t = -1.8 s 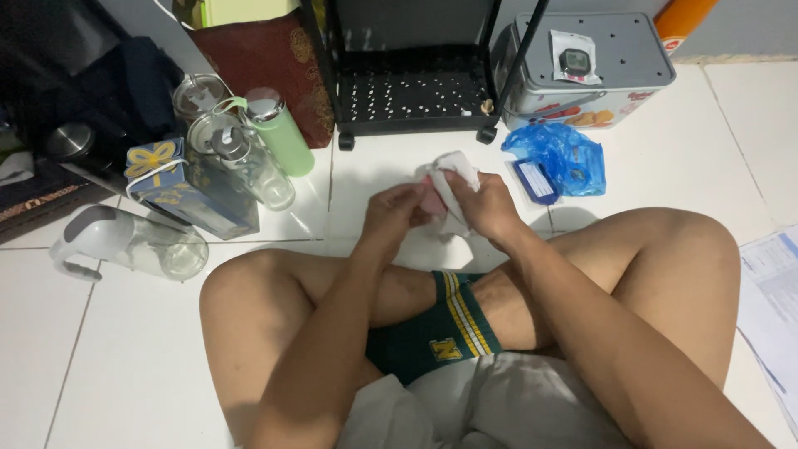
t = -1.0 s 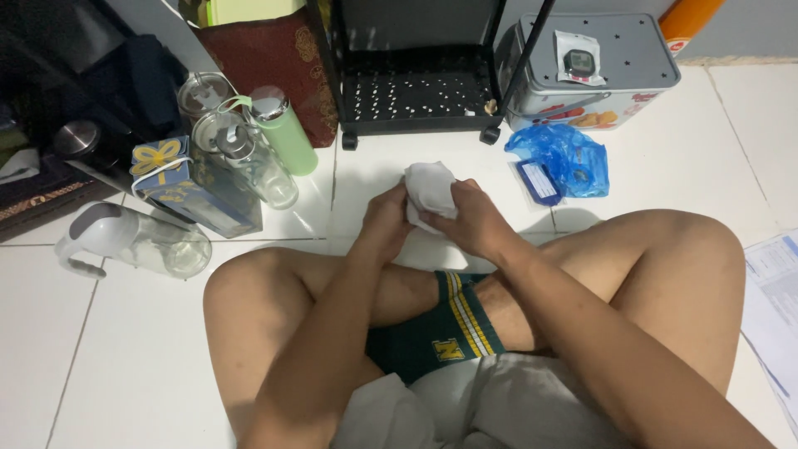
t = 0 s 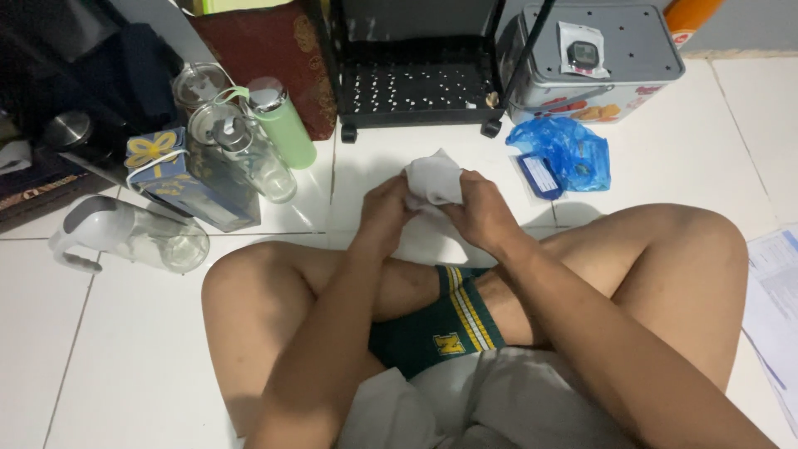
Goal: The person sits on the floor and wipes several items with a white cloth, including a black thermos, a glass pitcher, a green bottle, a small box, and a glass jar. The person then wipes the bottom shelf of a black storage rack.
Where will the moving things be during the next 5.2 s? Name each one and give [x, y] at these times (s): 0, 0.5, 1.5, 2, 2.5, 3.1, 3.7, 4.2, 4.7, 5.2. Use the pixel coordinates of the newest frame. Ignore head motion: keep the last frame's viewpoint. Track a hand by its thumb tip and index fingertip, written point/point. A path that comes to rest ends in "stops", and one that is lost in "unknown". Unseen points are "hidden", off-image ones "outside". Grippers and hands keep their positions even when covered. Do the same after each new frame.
white cloth: [434, 178] [453, 172] [449, 181] [450, 174] [487, 144] [481, 88] [468, 60] [360, 84] [448, 64] [368, 61]
small round red container: [420, 187] [426, 190] hidden hidden [430, 189] [521, 192] [515, 192] stops
left hand: [417, 163]/[419, 175] [422, 184]/[420, 170] [432, 204]/[435, 199] [421, 181]/[416, 174] [415, 186]/[415, 177] [492, 182]/[487, 181] [388, 140]/[380, 101] [383, 143]/[371, 103] [381, 141]/[377, 110] [380, 143]/[370, 99]
right hand: [444, 202]/[441, 182] [457, 183]/[463, 176] [446, 188]/[456, 177] [442, 192]/[450, 172] [485, 154]/[496, 155] [480, 108]/[497, 88] [439, 85]/[459, 79] [369, 88]/[366, 101] [430, 85]/[444, 76] [361, 87]/[362, 80]

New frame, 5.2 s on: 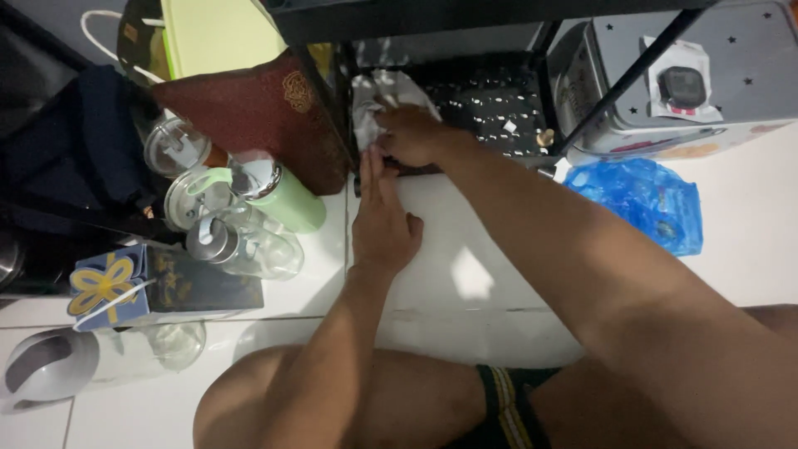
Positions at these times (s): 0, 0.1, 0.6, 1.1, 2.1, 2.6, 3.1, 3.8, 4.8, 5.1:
white cloth: [384, 102] [407, 106] [486, 111] [379, 105] [374, 134] [449, 87] [377, 116] [372, 144] [488, 186] [482, 176]
left hand: [404, 217]/[389, 165] [404, 219]/[396, 176] [403, 216]/[397, 179] [411, 218]/[377, 150] [425, 205]/[386, 162] [421, 204]/[385, 163] [423, 206]/[388, 163] [421, 214]/[393, 169] [429, 217]/[403, 164] [433, 210]/[405, 159]
right hand: [376, 138]/[377, 124] [398, 123]/[396, 104] [456, 139]/[465, 125] [364, 144]/[367, 123] [382, 141]/[377, 128] [452, 102]/[453, 81] [396, 124]/[391, 98] [374, 157]/[388, 172] [503, 204]/[499, 187] [500, 196]/[493, 181]

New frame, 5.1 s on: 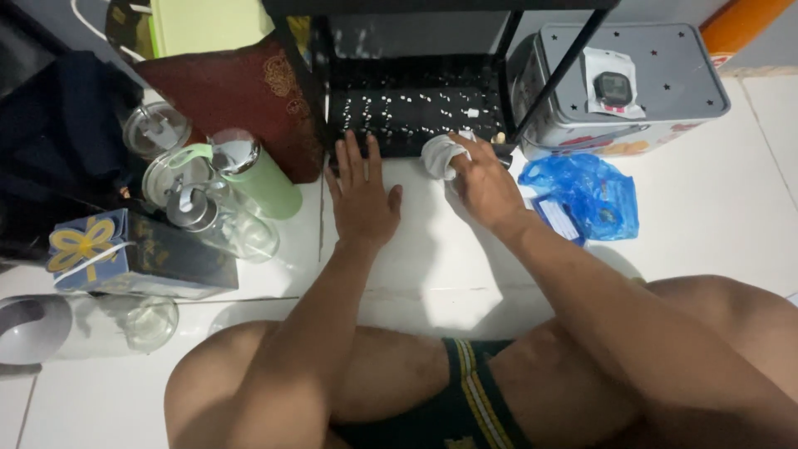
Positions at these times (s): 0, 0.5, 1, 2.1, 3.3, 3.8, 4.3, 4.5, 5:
white cloth: [443, 156] [423, 127] [424, 137] [441, 107] [457, 83] [413, 132] [385, 144] [389, 143] [443, 139]
left hand: [398, 186]/[372, 138] [400, 131]/[403, 95] [389, 137]/[383, 120] [425, 81]/[395, 54] [460, 108]/[464, 77] [414, 130]/[399, 144] [370, 143]/[370, 128] [380, 151]/[380, 139] [435, 155]/[441, 140]
right hand: [459, 175]/[452, 161] [481, 86]/[459, 107] [493, 116]/[484, 113] [450, 187]/[470, 135] [442, 190]/[474, 136] [444, 192]/[473, 137] stops

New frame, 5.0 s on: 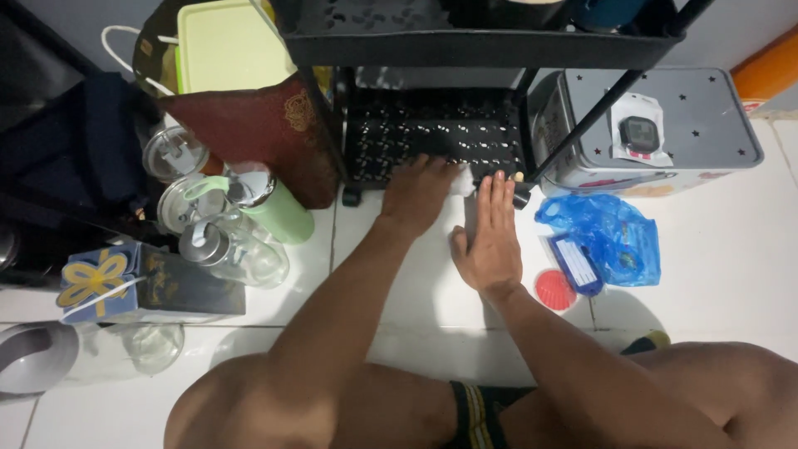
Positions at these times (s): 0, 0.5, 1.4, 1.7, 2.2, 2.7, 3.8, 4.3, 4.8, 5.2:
white cloth: [456, 180] [395, 148] [400, 133] [428, 117] [449, 164] [431, 153] [388, 126] [435, 150] [455, 183] [470, 176]
left hand: [447, 195]/[454, 180] [403, 154]/[390, 129] [403, 147]/[390, 153] [458, 129]/[422, 101] [454, 183]/[456, 164] [416, 176]/[405, 136] [422, 185]/[386, 123] [429, 190]/[387, 138] [415, 209]/[391, 157] [397, 219]/[387, 144]
right hand: [459, 235]/[488, 180] [456, 235]/[484, 181] [457, 236]/[486, 181] [456, 232]/[486, 179] [455, 237]/[485, 182] [433, 189]/[425, 159] [400, 141]/[406, 135] [451, 169]/[474, 152] [447, 205]/[437, 186] [415, 198]/[416, 184]

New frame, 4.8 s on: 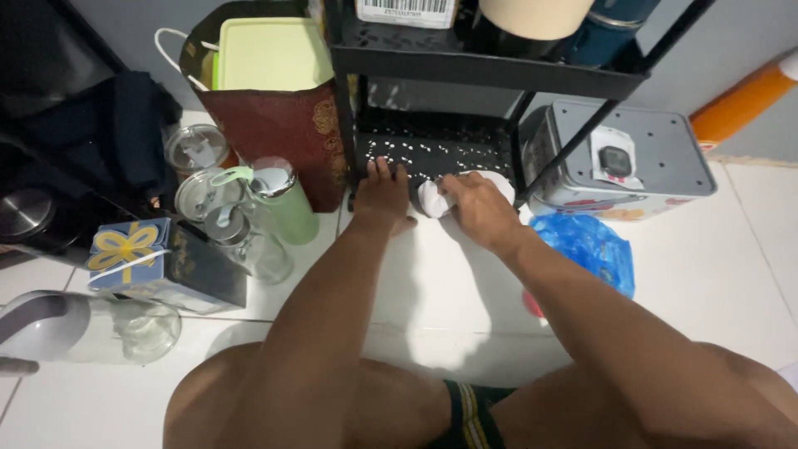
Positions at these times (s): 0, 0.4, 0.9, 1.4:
white cloth: [459, 193] [472, 189] [414, 152] [376, 173]
left hand: [418, 218]/[399, 169] [401, 226]/[397, 157] [384, 212]/[357, 179] [369, 212]/[340, 167]
right hand: [451, 213]/[442, 196] [421, 206]/[422, 194] [433, 147]/[438, 126] [362, 158]/[365, 152]

